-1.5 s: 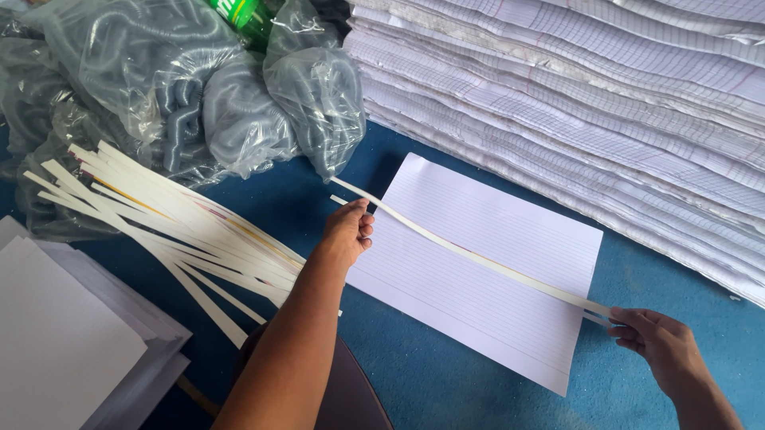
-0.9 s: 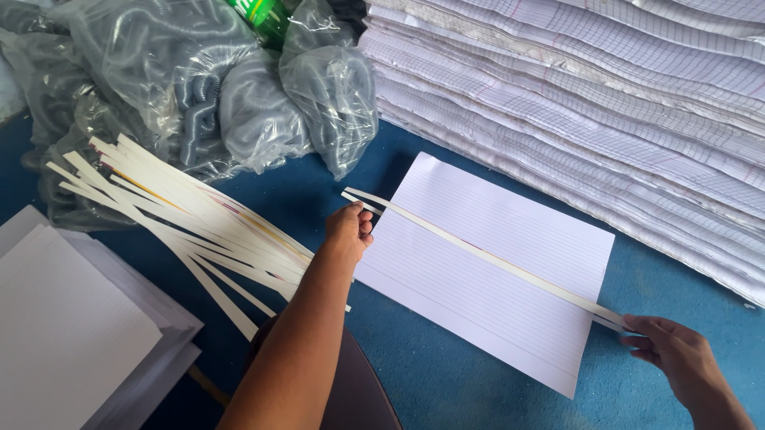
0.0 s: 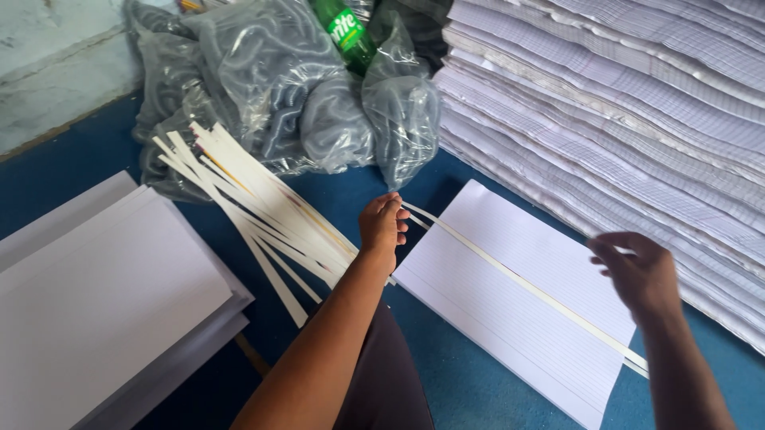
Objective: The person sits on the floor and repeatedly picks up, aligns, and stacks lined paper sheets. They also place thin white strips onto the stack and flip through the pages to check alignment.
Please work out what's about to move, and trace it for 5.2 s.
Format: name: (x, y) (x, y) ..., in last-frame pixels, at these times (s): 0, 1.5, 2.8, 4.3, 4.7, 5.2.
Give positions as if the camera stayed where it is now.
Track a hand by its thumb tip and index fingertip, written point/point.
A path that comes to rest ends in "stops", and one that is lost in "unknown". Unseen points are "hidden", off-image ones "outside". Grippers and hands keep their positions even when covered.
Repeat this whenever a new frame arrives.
thin white paper strip: (516, 278) (480, 239) stops
left hand: (399, 199)/(401, 196) (235, 317)/(221, 278) (224, 312)/(214, 280) (225, 305)/(214, 274) (223, 298)/(213, 274) (246, 298)/(225, 281)
right hand: (594, 246)/(596, 245) (246, 241)/(261, 247) (257, 259)/(264, 262) (241, 252)/(257, 269) (237, 268)/(256, 273) (247, 270)/(265, 269)

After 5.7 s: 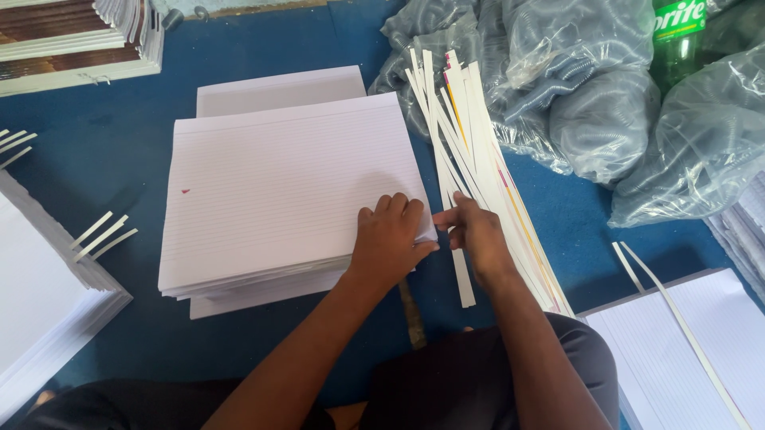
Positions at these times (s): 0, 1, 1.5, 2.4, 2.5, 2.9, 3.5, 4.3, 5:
batch of lined paper sheets: (294, 191) (295, 189) (294, 187) (289, 192) (287, 192) (281, 190) (279, 187) (280, 189) (275, 185)
left hand: (432, 251)/(418, 216) (428, 232)/(413, 217) (417, 222)/(412, 214) (403, 199)/(399, 187) (404, 199)/(401, 185) (394, 184)/(395, 177) (390, 178)/(394, 174) (380, 155)/(386, 155) (326, 131)/(349, 144)
right hand: (460, 196)/(437, 223) (474, 198)/(449, 218) (438, 197)/(424, 233) (414, 217)/(429, 253) (413, 215)/(427, 251) (410, 217)/(433, 232) (411, 192)/(416, 218) (407, 203)/(414, 206) (393, 247)/(405, 257)

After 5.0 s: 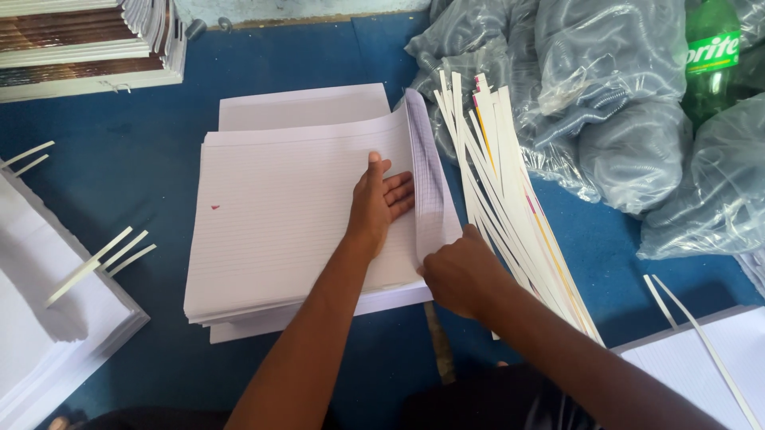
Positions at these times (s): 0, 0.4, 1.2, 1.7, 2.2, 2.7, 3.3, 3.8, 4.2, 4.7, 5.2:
left hand: (371, 155)/(387, 165) (353, 158)/(381, 170) (346, 168)/(381, 177) (341, 167)/(386, 174) (366, 155)/(388, 161) (395, 167)/(373, 158) (392, 169)/(374, 159) (393, 171)/(377, 158) (396, 184)/(394, 152) (403, 173)/(402, 162) (395, 178)/(379, 142)

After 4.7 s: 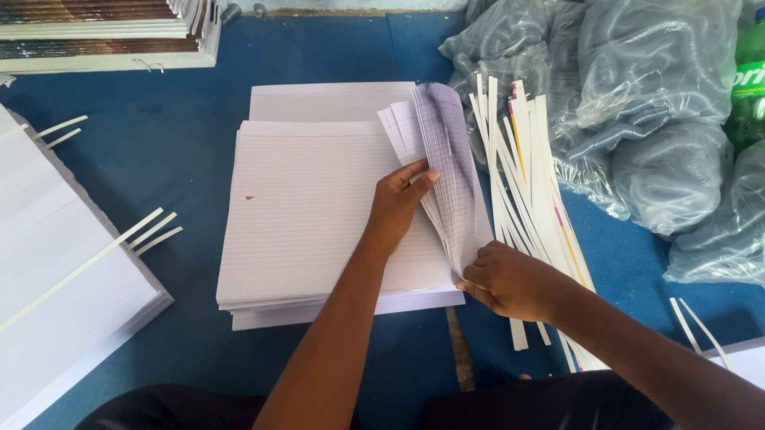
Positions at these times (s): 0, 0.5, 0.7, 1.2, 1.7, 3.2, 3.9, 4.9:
left hand: (438, 175)/(434, 163) (426, 180)/(412, 141) (431, 173)/(433, 160) (438, 177)/(433, 161) (432, 180)/(433, 158) (446, 178)/(436, 165) (432, 186)/(422, 148) (443, 183)/(434, 161)

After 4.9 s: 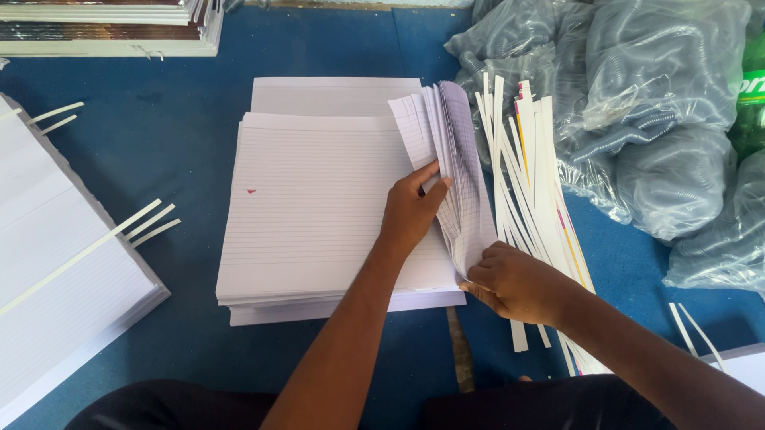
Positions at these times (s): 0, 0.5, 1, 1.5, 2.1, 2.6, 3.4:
left hand: (449, 181)/(440, 159) (453, 180)/(443, 165) (454, 181)/(442, 162) (451, 184)/(441, 164) (457, 183)/(446, 169) (456, 186)/(443, 171) (464, 184)/(450, 169)

